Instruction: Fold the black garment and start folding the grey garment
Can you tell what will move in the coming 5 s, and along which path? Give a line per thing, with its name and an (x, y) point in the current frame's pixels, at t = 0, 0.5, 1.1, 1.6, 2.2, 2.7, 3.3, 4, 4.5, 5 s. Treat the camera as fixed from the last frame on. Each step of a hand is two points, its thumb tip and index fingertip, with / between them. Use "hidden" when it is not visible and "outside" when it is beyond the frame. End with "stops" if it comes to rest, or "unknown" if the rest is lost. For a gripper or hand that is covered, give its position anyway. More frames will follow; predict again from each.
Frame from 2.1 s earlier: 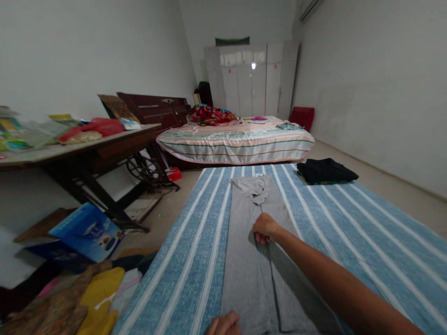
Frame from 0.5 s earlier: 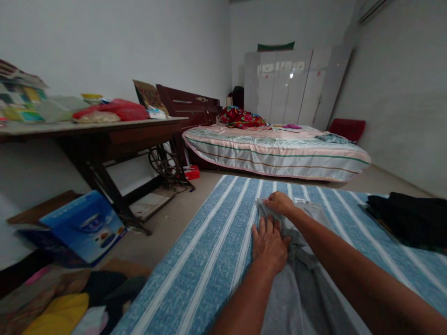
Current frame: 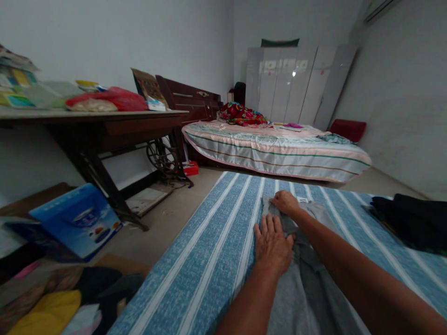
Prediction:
left hand: (293, 234)/(276, 216) (292, 234)/(277, 218) (261, 202)/(262, 198) (265, 195)/(266, 193) (265, 196)/(264, 190) (266, 193)/(264, 190) (266, 193)/(264, 194) (263, 192)/(263, 191) (265, 192)/(264, 192) (267, 195)/(268, 192)
right hand: (273, 199)/(275, 202) (309, 214)/(311, 215) (316, 221)/(314, 217) (330, 209)/(329, 215) (324, 217)/(327, 221) (322, 222)/(327, 225) (322, 226)/(324, 227) (334, 225)/(336, 224) (331, 229)/(335, 229) (333, 228)/(336, 229)

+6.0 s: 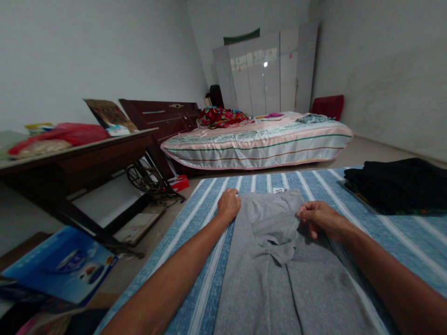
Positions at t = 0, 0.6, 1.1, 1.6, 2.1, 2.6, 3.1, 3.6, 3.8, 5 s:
grey garment: (281, 261) (282, 260) (281, 260) (283, 260) (282, 260) (281, 261) (283, 260) (282, 260) (282, 259) (286, 281)
left hand: (238, 198)/(240, 195) (256, 213)/(249, 204) (258, 213)/(250, 204) (235, 202)/(240, 197) (256, 209)/(256, 203) (258, 210)/(259, 202) (269, 225)/(265, 213) (250, 201)/(257, 199) (251, 203)/(257, 203) (255, 207)/(255, 201)
right hand: (296, 215)/(302, 218) (296, 217)/(302, 219) (297, 216)/(303, 217) (298, 221)/(304, 221) (301, 221)/(305, 221) (301, 223)/(308, 223) (302, 226)/(307, 224) (301, 225)/(307, 224) (301, 225)/(307, 223) (294, 208)/(292, 203)

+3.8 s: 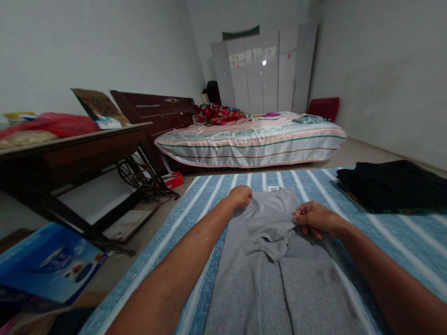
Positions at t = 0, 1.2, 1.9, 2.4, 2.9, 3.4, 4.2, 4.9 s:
grey garment: (275, 257) (278, 278) (282, 288) (289, 299) (293, 329) outside (281, 284) (281, 276)
left hand: (245, 201)/(252, 201) (249, 205)/(249, 200) (256, 212)/(252, 208) (261, 224)/(251, 213) (269, 264)/(258, 242) (274, 319)/(262, 275) (265, 242)/(266, 237) (259, 237)/(263, 231)
right hand: (294, 223)/(299, 221) (288, 207)/(285, 202) (271, 241)/(264, 232) (276, 246)/(267, 252) (279, 249)/(267, 249) (318, 269)/(306, 261) (288, 232)/(284, 236) (281, 223)/(284, 229)

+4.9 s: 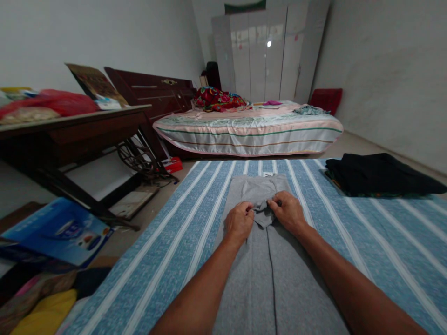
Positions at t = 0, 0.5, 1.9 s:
right hand: (270, 201)/(272, 206) (266, 212)/(260, 209) (264, 208)/(260, 202)

